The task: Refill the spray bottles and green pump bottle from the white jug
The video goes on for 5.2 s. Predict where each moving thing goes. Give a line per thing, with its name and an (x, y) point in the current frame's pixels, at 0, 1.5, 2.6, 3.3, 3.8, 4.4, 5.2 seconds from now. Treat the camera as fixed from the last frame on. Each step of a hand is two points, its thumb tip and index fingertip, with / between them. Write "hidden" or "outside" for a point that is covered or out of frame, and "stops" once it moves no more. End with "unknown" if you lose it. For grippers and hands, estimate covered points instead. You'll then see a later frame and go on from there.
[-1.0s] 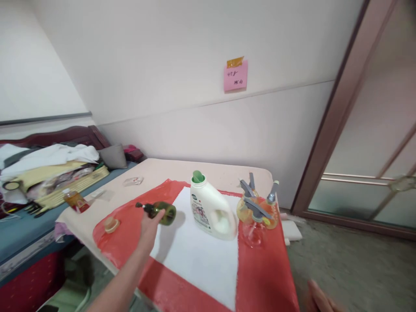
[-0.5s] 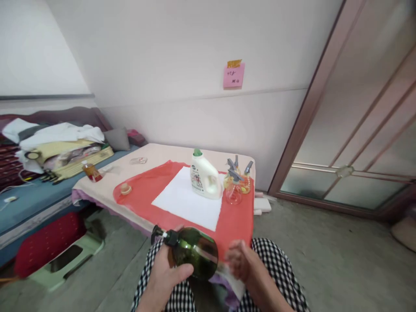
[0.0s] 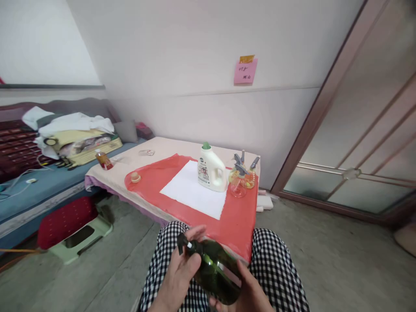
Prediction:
dark green bottle: (218, 271) (215, 266) (217, 264) (207, 200) (206, 204) stops
black pump head with tube: (189, 247) (183, 240) (167, 227) (171, 218) (173, 213) (174, 210) (171, 213)
white jug with green spout: (211, 170) (211, 170) (211, 170) (211, 170) (211, 170) (218, 157) (265, 193)
left hand: (199, 255)/(201, 232) (190, 236)/(196, 239) (167, 217)/(173, 223) unknown
right hand: (236, 259)/(210, 261) (233, 281)/(222, 247) (223, 289)/(216, 240) (203, 208)/(213, 193) (211, 181)/(219, 175) (209, 157)/(217, 154) (246, 199)/(250, 190)

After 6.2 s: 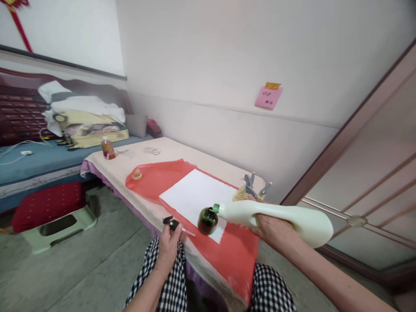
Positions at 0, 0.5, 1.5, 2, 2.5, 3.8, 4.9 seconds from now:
right hand: (254, 222)/(250, 207) (254, 219)/(247, 196) (255, 216)/(243, 193) (256, 214)/(244, 194) (254, 215)/(246, 194) (255, 213)/(243, 190) (255, 214)/(242, 192)

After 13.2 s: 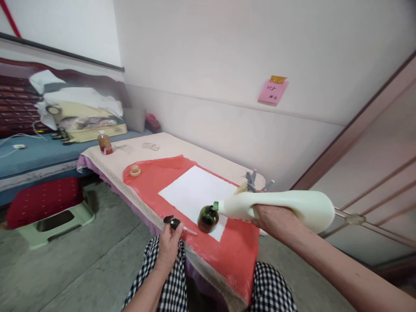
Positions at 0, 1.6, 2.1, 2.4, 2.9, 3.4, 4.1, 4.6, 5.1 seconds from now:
white jug with green spout: (276, 208) (276, 207) (275, 206) (275, 205) (274, 204) (274, 204) (275, 203) (274, 202) (272, 199)

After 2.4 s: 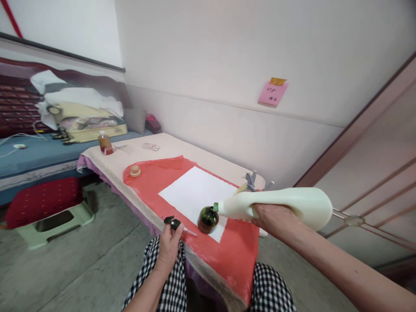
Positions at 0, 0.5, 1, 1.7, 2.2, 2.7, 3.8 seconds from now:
white jug with green spout: (275, 206) (274, 205) (274, 205) (275, 204) (274, 203) (272, 200) (266, 191)

